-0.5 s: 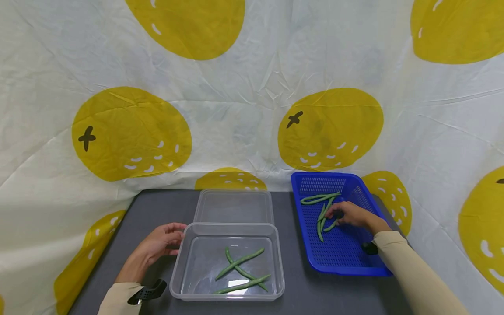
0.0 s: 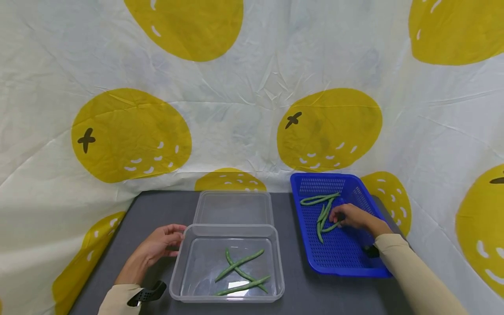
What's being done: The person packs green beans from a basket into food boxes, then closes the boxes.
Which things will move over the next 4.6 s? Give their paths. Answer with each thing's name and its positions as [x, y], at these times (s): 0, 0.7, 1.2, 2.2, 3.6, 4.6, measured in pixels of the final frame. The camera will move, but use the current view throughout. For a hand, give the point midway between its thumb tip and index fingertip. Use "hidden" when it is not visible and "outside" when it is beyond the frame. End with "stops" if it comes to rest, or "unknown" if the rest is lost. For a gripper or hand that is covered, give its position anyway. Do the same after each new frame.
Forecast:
green bean: [336, 225] [340, 220] [331, 217] [320, 217] [282, 225] [248, 239]
right hand: [341, 226] [342, 223] [336, 220] [323, 220] [283, 230] [250, 242]

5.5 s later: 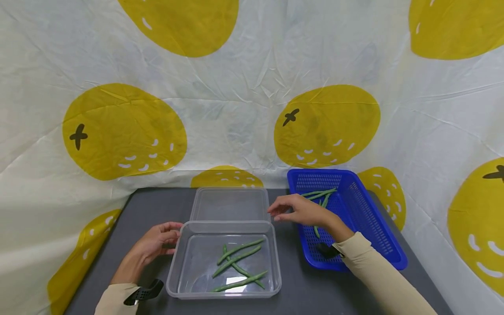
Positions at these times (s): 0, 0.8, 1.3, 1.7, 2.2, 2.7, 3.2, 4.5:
right hand: [277, 218] [308, 213] [318, 213] [321, 213] [324, 212] [327, 211] [329, 212] [332, 213]

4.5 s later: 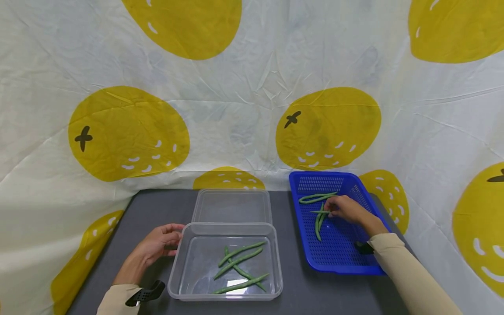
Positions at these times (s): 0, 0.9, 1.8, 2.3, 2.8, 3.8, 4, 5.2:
green bean: [329, 212] [325, 211] [311, 209] [301, 210] [294, 213] [268, 225] [263, 227] [240, 246]
right hand: [334, 214] [329, 214] [316, 213] [305, 214] [296, 218] [272, 230] [267, 232] [242, 248]

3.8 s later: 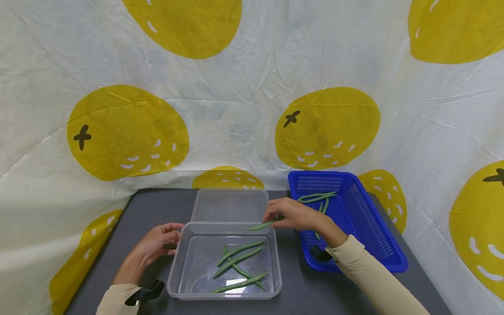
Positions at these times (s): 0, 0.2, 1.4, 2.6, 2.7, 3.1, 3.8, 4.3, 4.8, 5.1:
green bean: [267, 224] [262, 227] [239, 245] [239, 265] stops
right hand: [272, 229] [267, 231] [242, 247] [282, 221] [286, 220] [301, 213] [318, 206] [324, 209] [325, 214] [327, 217]

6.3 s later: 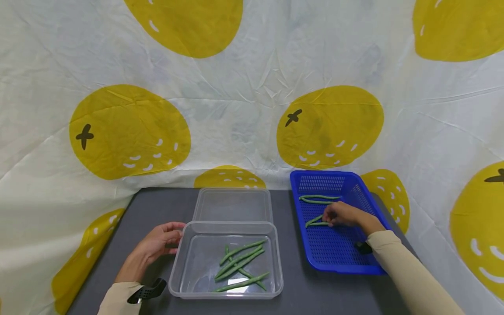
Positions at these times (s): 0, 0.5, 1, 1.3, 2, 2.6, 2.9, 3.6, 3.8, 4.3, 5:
green bean: [328, 223] [326, 216] [324, 212] [323, 210] [311, 207] [298, 210] [293, 211] [275, 216] [268, 219] [256, 230] [240, 242]
right hand: [333, 223] [332, 218] [330, 214] [329, 211] [317, 210] [303, 213] [296, 216] [278, 220] [271, 223] [257, 233] [258, 231]

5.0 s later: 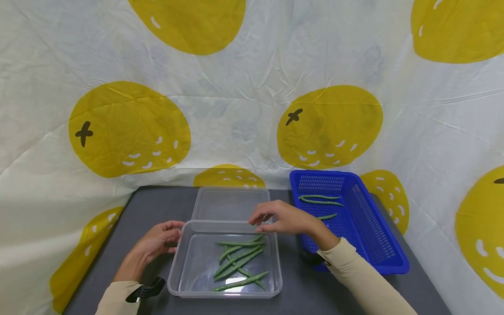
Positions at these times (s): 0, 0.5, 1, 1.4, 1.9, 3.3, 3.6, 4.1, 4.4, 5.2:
right hand: [259, 230] [285, 218] [304, 212] [312, 210] [317, 210] [320, 217] [322, 219] [324, 220] [325, 220] [328, 222]

